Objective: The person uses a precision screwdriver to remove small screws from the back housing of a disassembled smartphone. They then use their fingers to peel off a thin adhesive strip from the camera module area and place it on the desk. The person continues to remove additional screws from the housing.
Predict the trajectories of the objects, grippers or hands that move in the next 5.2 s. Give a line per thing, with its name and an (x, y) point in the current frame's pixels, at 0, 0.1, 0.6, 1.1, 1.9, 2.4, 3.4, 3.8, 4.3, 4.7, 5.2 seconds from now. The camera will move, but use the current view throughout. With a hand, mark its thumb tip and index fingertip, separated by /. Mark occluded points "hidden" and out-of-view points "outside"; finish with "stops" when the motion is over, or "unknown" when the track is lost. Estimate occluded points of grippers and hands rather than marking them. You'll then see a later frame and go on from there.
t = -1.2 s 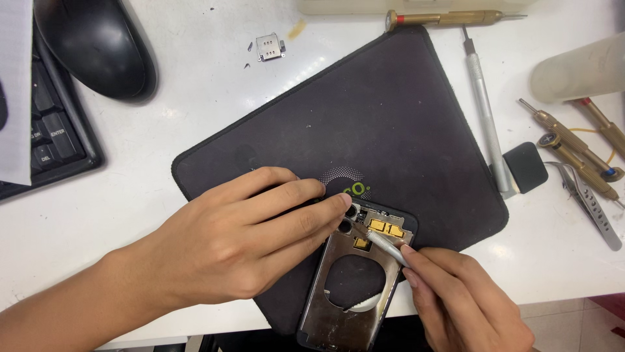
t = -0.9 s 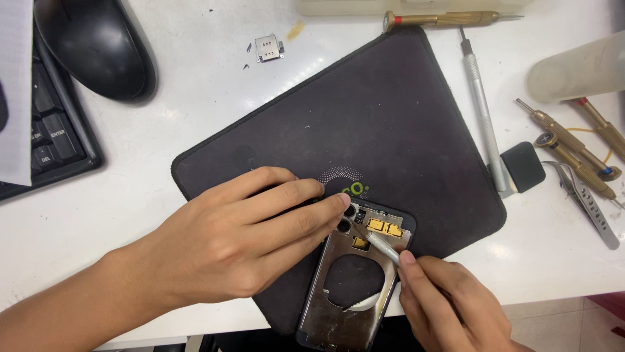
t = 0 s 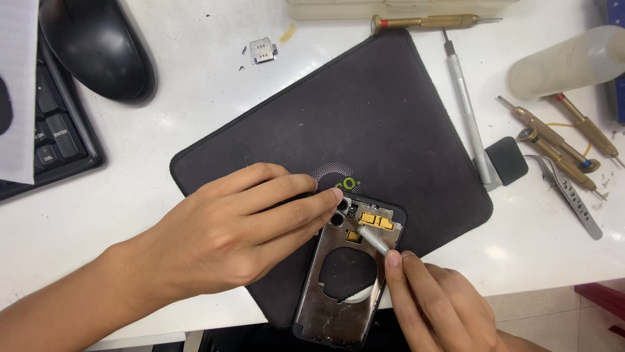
smartphone back housing: (350, 271) (349, 271) (352, 272) (351, 276) (348, 285) (359, 282) (369, 278) (380, 243) (380, 237) stops
silver precision knife: (381, 245) (382, 246) (382, 245) (379, 248) (376, 242) (395, 255) (435, 211) (408, 289) (382, 286) (375, 285) (368, 288)
left hand: (312, 230)/(330, 214) (312, 231)/(330, 213) (312, 230)/(330, 214) (315, 230)/(329, 216) (315, 233)/(323, 219) (318, 238)/(319, 225) (317, 299)/(351, 219) (318, 286)/(318, 227) (296, 271)/(309, 253) (299, 268)/(309, 255) (301, 274)/(309, 254)
right hand: (398, 261)/(391, 252) (404, 266)/(393, 251) (397, 263)/(399, 247) (388, 267)/(394, 252) (394, 278)/(390, 246) (408, 280)/(406, 257) (455, 223)/(446, 202) (434, 312)/(427, 288) (397, 304)/(392, 286) (390, 305)/(388, 287) (380, 299)/(380, 291)

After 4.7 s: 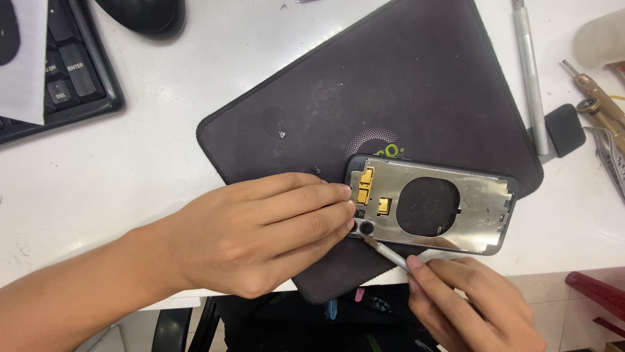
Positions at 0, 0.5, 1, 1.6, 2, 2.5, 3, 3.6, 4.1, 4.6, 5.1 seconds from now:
silver precision knife: (396, 258) (388, 260) (386, 262) (388, 266) (388, 265) (392, 266) (391, 266) (390, 266) (388, 261) (387, 255) (383, 253)
left hand: (334, 233)/(346, 220) (334, 239)/(345, 218) (336, 238)/(346, 219) (339, 235)/(348, 219) (337, 233)/(348, 216) (320, 244)/(333, 222) (322, 239)/(335, 219) (343, 234)/(347, 217) (340, 232)/(341, 221) (343, 234)/(336, 220) (342, 227)/(338, 215)
right hand: (409, 279)/(412, 260) (398, 272)/(403, 264) (396, 274)/(403, 268) (396, 277)/(401, 267) (398, 280)/(402, 269) (406, 288)/(405, 272) (403, 291)/(404, 273) (405, 293)/(403, 274) (403, 288)/(405, 269) (400, 277)/(401, 257) (397, 274)/(401, 255)

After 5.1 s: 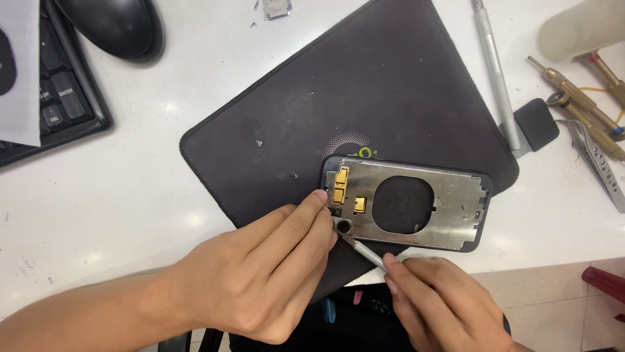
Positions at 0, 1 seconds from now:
silver precision knife: (373, 257) (393, 225)
right hand: (388, 278)/(390, 259) (419, 244)/(408, 218)

